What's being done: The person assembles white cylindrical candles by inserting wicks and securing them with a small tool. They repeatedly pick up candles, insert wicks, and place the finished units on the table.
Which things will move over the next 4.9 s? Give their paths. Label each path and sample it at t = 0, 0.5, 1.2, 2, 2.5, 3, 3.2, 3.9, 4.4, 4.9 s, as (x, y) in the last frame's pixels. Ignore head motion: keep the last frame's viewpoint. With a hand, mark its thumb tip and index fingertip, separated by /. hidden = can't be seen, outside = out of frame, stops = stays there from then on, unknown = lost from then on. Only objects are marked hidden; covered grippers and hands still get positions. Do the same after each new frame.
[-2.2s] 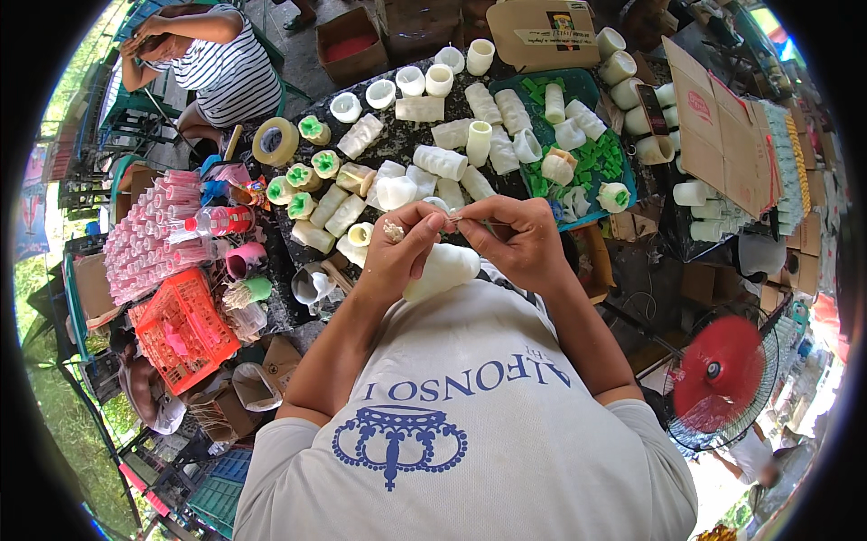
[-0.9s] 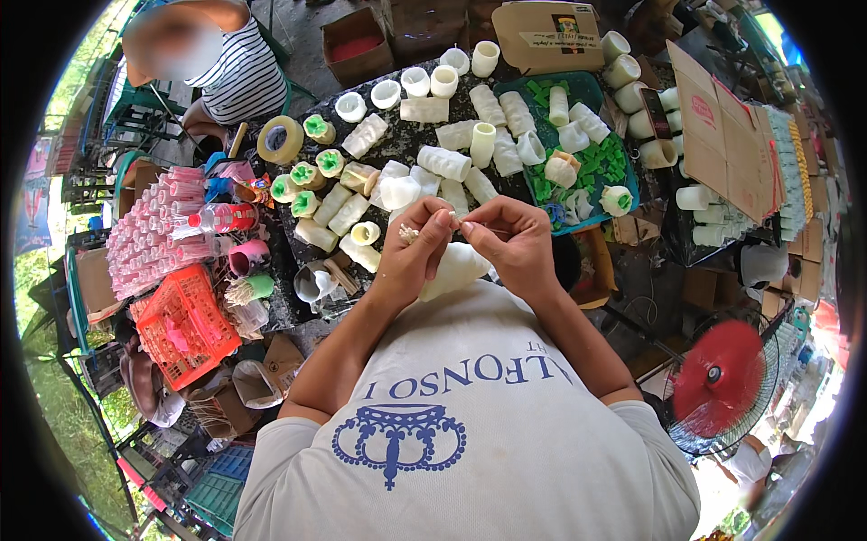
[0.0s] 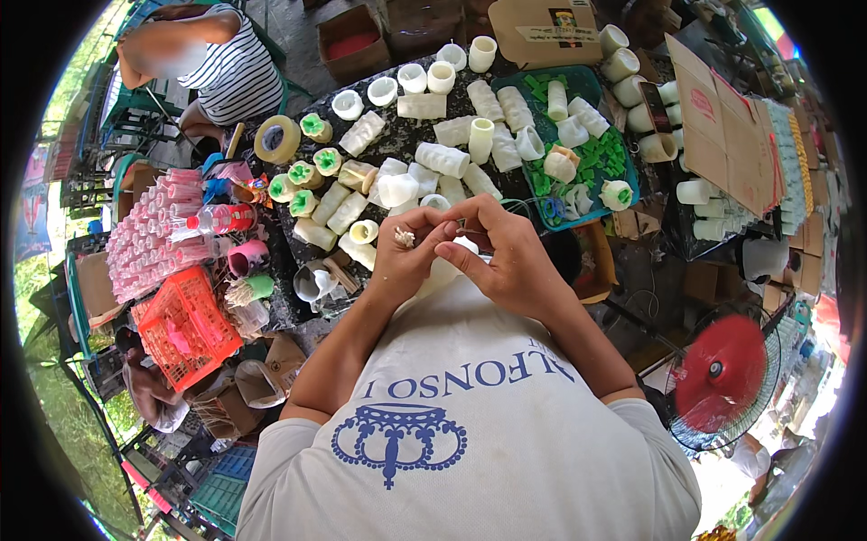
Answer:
white cylindrical candle mold: (444, 265) (442, 260) (407, 211) (387, 184) (323, 166) (321, 171) (323, 171) (336, 167) (373, 183) (389, 191)
bundle of white wicks: (404, 239) (398, 237) (348, 197) (427, 225) (379, 200) (377, 202) (379, 202) (389, 216) (415, 236) hidden
thin metal wicking needle: (467, 230) (459, 226) hidden hidden hidden (459, 249) (461, 254) hidden hidden hidden
left hand: (451, 222)/(456, 231) (446, 221)/(449, 233) (315, 174)/(368, 157) (390, 168)/(391, 154) (299, 150)/(322, 138) (297, 157)/(319, 143) (298, 157)/(322, 142) (313, 156)/(348, 135) (358, 165)/(389, 149) (394, 183)/(399, 166)
right hand: (445, 246)/(450, 220) (462, 217)/(475, 218) (454, 224)/(446, 212) (448, 208)/(442, 213) (471, 246)/(473, 252) (488, 270)/(489, 277) (492, 275)/(490, 281) (463, 243)/(450, 221) (429, 215)/(425, 222) (435, 226)/(432, 231)

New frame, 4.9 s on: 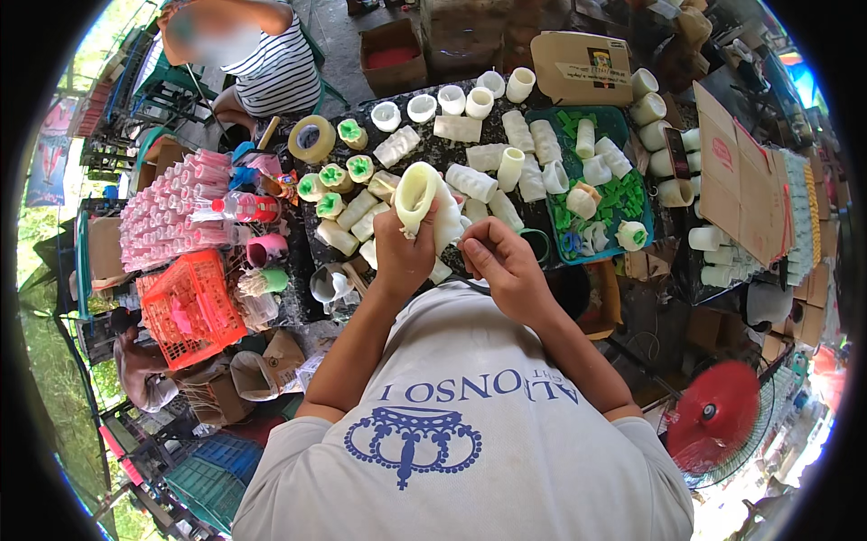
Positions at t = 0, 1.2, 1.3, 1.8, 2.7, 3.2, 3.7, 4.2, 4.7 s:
white cylindrical candle mold: (427, 206) (460, 229) (457, 235) (448, 255) (430, 208) (429, 211) (419, 219) (469, 227) (518, 189)
bundle of white wicks: hidden hidden hidden hidden (454, 285) (460, 284) (427, 276) (462, 290) (502, 250)
left hand: (433, 199)/(439, 183) (448, 237)/(457, 199) (453, 241)/(459, 205) (467, 257)/(456, 222) (393, 184)/(443, 187) (394, 188)/(442, 185) (405, 211)/(434, 191) (437, 208)/(472, 203) (516, 168)/(526, 185)
right hand: (467, 245)/(463, 249) (471, 261)/(479, 246) (475, 265)/(479, 257) (479, 264)/(486, 256) (470, 281)/(486, 259) (474, 262)/(478, 248) (474, 279)/(482, 252) (479, 271)/(507, 247) (552, 256)/(556, 260)

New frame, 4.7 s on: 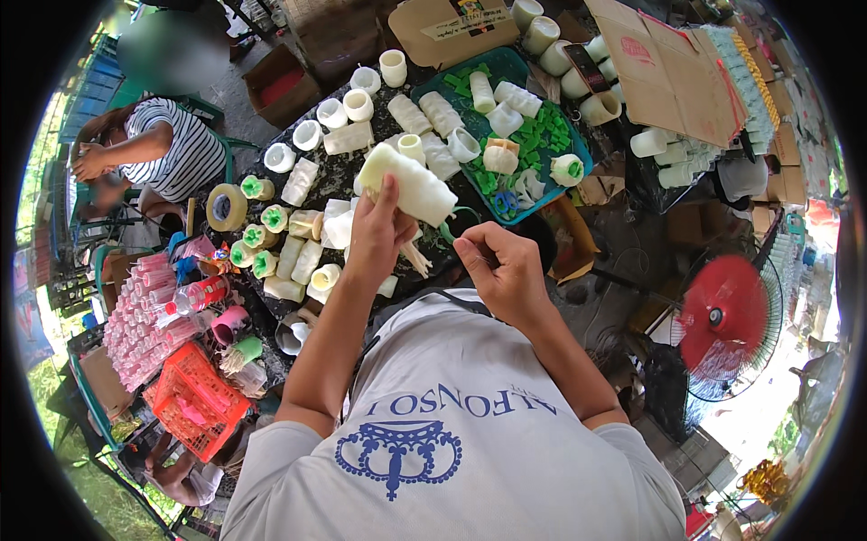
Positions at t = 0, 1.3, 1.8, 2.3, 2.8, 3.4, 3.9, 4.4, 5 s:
white cylindrical candle mold: (406, 185) (471, 120) stops
white cylindrical candle mold: (482, 92) (482, 92) (482, 92) (481, 90) (461, 159) (357, 246) (445, 306) (274, 360) (348, 231)
bundle of white wicks: (413, 256) (434, 193) (315, 271) (326, 290) (394, 278) (381, 287) (419, 277) (248, 370) (312, 322)
thin metal wicking needle: hidden hidden (464, 131) (484, 147) (504, 164) hidden hidden hidden hidden
single white wick: hidden (440, 175) (507, 172) (506, 167) (506, 162) (665, 250) (671, 124) (653, 28) (523, 144)
left hand: (391, 169)/(413, 178) (451, 183)/(447, 156) (326, 266)/(324, 254) (337, 277)/(342, 268) (388, 193)/(410, 199) (347, 236)/(375, 220) (444, 334)/(474, 298) (314, 385)/(287, 317) (358, 253)/(348, 218)
right hand: (459, 246)/(469, 246) (454, 176)/(452, 180) (466, 116)/(466, 125) (478, 97)/(497, 96) (481, 158)/(492, 165) (635, 132)/(611, 150) unknown

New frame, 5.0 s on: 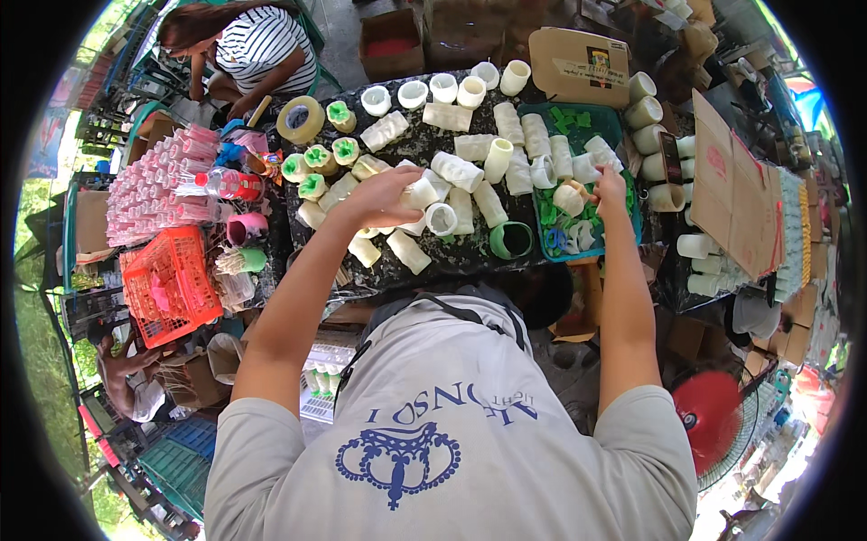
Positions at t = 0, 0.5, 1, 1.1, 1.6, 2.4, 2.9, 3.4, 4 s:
white cylindrical candle mold: (415, 193) (436, 236) (447, 255) (443, 255) (450, 260) (435, 247) (431, 236) (431, 237) (438, 249)
bundle of white wicks: (375, 244) (412, 242) (412, 257) (412, 259) (395, 213) (410, 248) (365, 200) (356, 200) (359, 212)
thin metal wicking needle: hidden (484, 227) (496, 235) (547, 198) (536, 216) (462, 236) (465, 226) hidden hidden
single white wick: (622, 182) (500, 227) (494, 260) (492, 268) (525, 224) hidden hidden hidden hidden
left hand: (414, 218)/(417, 184) (457, 269)/(459, 213) (464, 259)/(462, 236) (461, 268)/(452, 242) (467, 248)/(463, 245) (453, 242)/(437, 227) (441, 237)/(435, 213) (419, 241)/(439, 214) (447, 262)/(449, 225)
right hand: (601, 165)/(589, 168) (502, 225)/(500, 230) (531, 219)/(515, 230) (558, 197)/(542, 219) (587, 199)/(552, 211) (472, 231)/(475, 237) (473, 232)/(478, 224) (461, 238)/(470, 233) (455, 254)/(460, 246)

